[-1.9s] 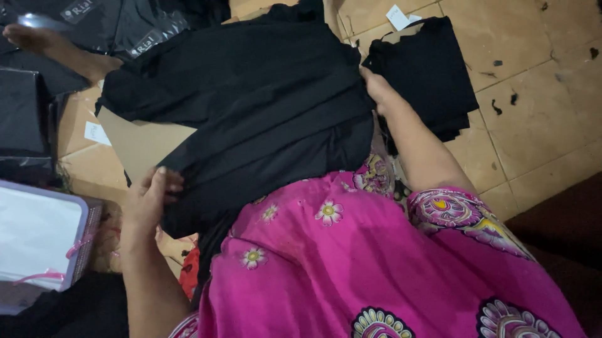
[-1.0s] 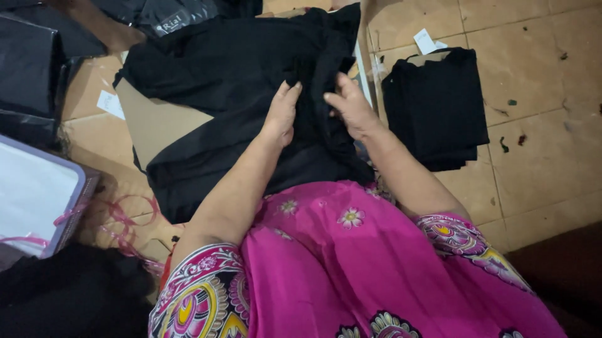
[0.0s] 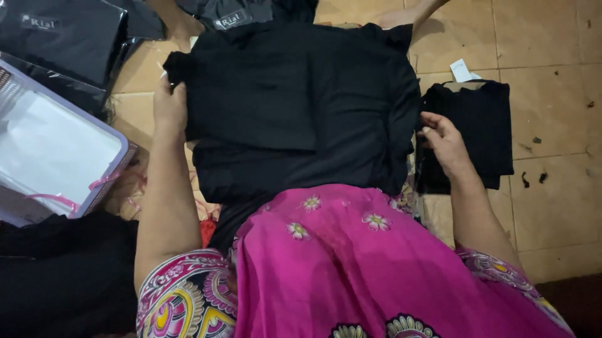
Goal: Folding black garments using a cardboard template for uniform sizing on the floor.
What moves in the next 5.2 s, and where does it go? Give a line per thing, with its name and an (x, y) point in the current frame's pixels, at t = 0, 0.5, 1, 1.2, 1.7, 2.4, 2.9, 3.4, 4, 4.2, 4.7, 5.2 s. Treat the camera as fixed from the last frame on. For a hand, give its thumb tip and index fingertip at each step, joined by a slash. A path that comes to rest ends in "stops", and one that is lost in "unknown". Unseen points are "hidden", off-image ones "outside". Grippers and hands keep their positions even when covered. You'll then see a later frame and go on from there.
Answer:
black long-sleeved shirt: (246, 101) (250, 104) (250, 104) (250, 104) (253, 99) (523, 87) (497, 126) (479, 123) stops
left hand: (182, 84)/(173, 71) (195, 131)/(176, 106) (211, 149)/(192, 122) (231, 156)/(219, 129) (226, 158)/(214, 129) (270, 141)/(258, 109) (244, 121)/(226, 95) (234, 116)/(223, 87) (215, 81)/(197, 58) (215, 80)/(199, 58) (175, 183)/(174, 192) (193, 237)/(182, 230)
right hand: (425, 129)/(425, 112) (334, 155)/(335, 139) (320, 140)/(317, 122) (327, 121)/(330, 94) (291, 108)/(293, 98) (530, 111)/(532, 109) (491, 161)/(489, 164) (518, 184)/(530, 180) (505, 146)/(508, 139) (492, 138)/(492, 130) (475, 137)/(473, 128) (460, 131)/(457, 122)

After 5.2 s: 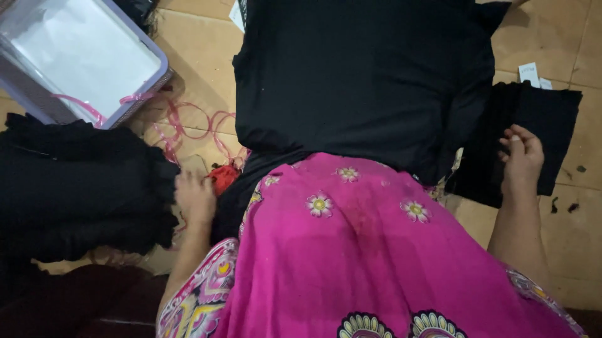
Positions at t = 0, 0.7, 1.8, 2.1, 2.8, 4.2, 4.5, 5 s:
brown cardboard template: (193, 167) (191, 164) (162, 125) (149, 121) (131, 26) (329, 68) (324, 74) (319, 93)
brown cardboard template: hidden hidden hidden (157, 196) hidden (200, 84) stops
left hand: (208, 179)/(198, 168) (190, 176)/(188, 179) (112, 122)/(103, 124) (134, 134)/(119, 142) (132, 129)/(112, 68) (328, 71)/(316, 34) (330, 79)/(316, 39) (323, 81)/(315, 38)
right hand: (516, 137)/(515, 127) (508, 141)/(505, 131) (504, 140)/(501, 131) (507, 144)/(504, 134) (442, 126)/(430, 91) (371, 74)/(379, 61) (401, 58)/(416, 29) outside

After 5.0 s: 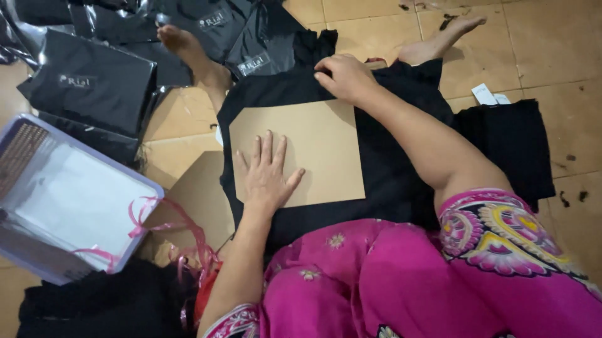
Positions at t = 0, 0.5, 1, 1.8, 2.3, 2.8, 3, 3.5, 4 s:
black long-sleeved shirt: (372, 146) (368, 134) (364, 130) (385, 124) (368, 118) (358, 126) (358, 126) (351, 136) (356, 131)
left hand: (302, 170)/(283, 137) (302, 165)/(283, 134) (301, 166)/(282, 133) (306, 166)/(282, 141) (259, 154)/(263, 130) (262, 161)/(270, 154) stops
right hand: (317, 74)/(317, 71) (307, 67)/(315, 70) (304, 51)/(306, 52) (296, 82)/(278, 42) (329, 229)/(305, 218) (480, 138)/(467, 127) (478, 121)/(471, 109) (412, 101)/(417, 99) (467, 106)/(474, 106)

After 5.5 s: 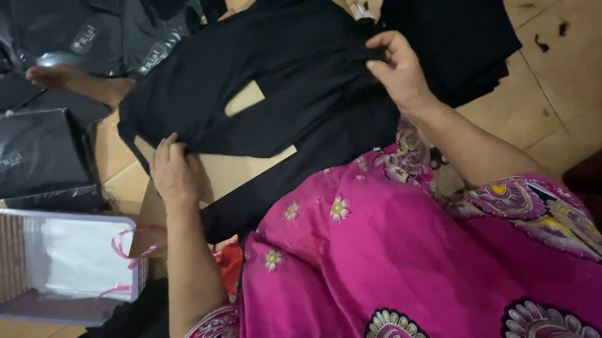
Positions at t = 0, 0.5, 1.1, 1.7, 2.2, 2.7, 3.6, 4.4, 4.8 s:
black long-sleeved shirt: (263, 103) (266, 119) (264, 118) (263, 112) (257, 113) (272, 104) (263, 107) (254, 122) (254, 116)
left hand: (186, 157)/(185, 149) (182, 154)/(184, 151) (180, 153)/(183, 151) (174, 142)/(174, 143) (149, 162)/(142, 158) (212, 230)/(204, 234) (210, 241)/(210, 240) (161, 251)/(186, 230) (164, 258)/(183, 225)
right hand: (368, 65)/(369, 48) (395, 68)/(395, 57) (385, 48)/(385, 49) (400, 23)/(403, 29) (383, 20)/(384, 11) (244, 193)/(235, 182) (213, 198)/(212, 188) (286, 173)/(265, 164) (382, 111)/(368, 101)

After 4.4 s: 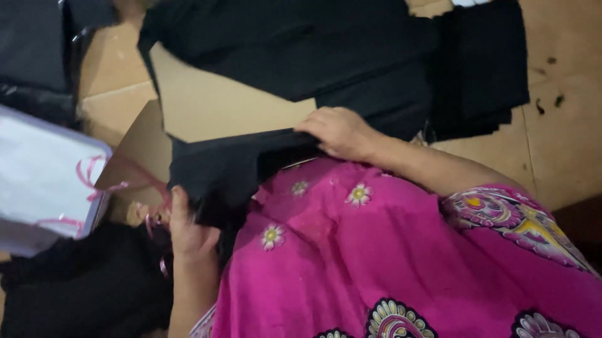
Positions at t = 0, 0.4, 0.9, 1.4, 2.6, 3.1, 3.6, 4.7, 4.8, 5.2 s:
black long-sleeved shirt: (301, 80) (306, 74) (302, 76) (300, 75) (288, 71) (295, 74) (293, 74) (296, 60) (285, 59) (235, 83)
left hand: (169, 181)/(203, 167) (175, 189)/(197, 161) (175, 124)/(197, 110) (191, 116)/(217, 107) (179, 117)/(185, 111) (187, 120)/(192, 113) (296, 96)/(305, 97) (345, 34)/(332, 26) (281, 25)/(269, 17) (173, 81)/(162, 68)
right hand: (314, 143)/(298, 127) (427, 111)/(418, 97) (444, 46)/(445, 40) (436, 43)/(434, 34) (404, 51)/(400, 34) (435, 45)/(438, 31) (432, 49)/(412, 59) (448, 44)/(452, 27) (464, 55)/(466, 39) (439, 76)/(434, 66)

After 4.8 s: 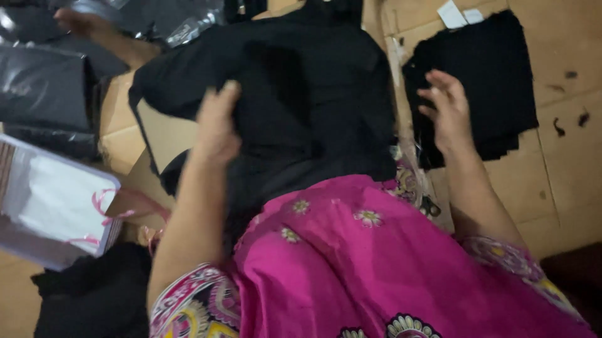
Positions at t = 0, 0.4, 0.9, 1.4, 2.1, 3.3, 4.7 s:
black long-sleeved shirt: (246, 108) (213, 126) (206, 129) (206, 129) (207, 121) (486, 84) (463, 91)
left hand: (234, 83)/(228, 73) (155, 131)/(148, 119) (170, 160)/(126, 130) (180, 184)/(181, 167) (179, 182)/(165, 163) (239, 157)/(221, 132) (187, 175)/(159, 158)
right hand: (431, 90)/(433, 74) (409, 111)/(404, 100) (384, 122)/(380, 110) (295, 151)/(285, 130) (261, 124)/(264, 114) (522, 113)/(546, 117) (443, 108)/(446, 96)

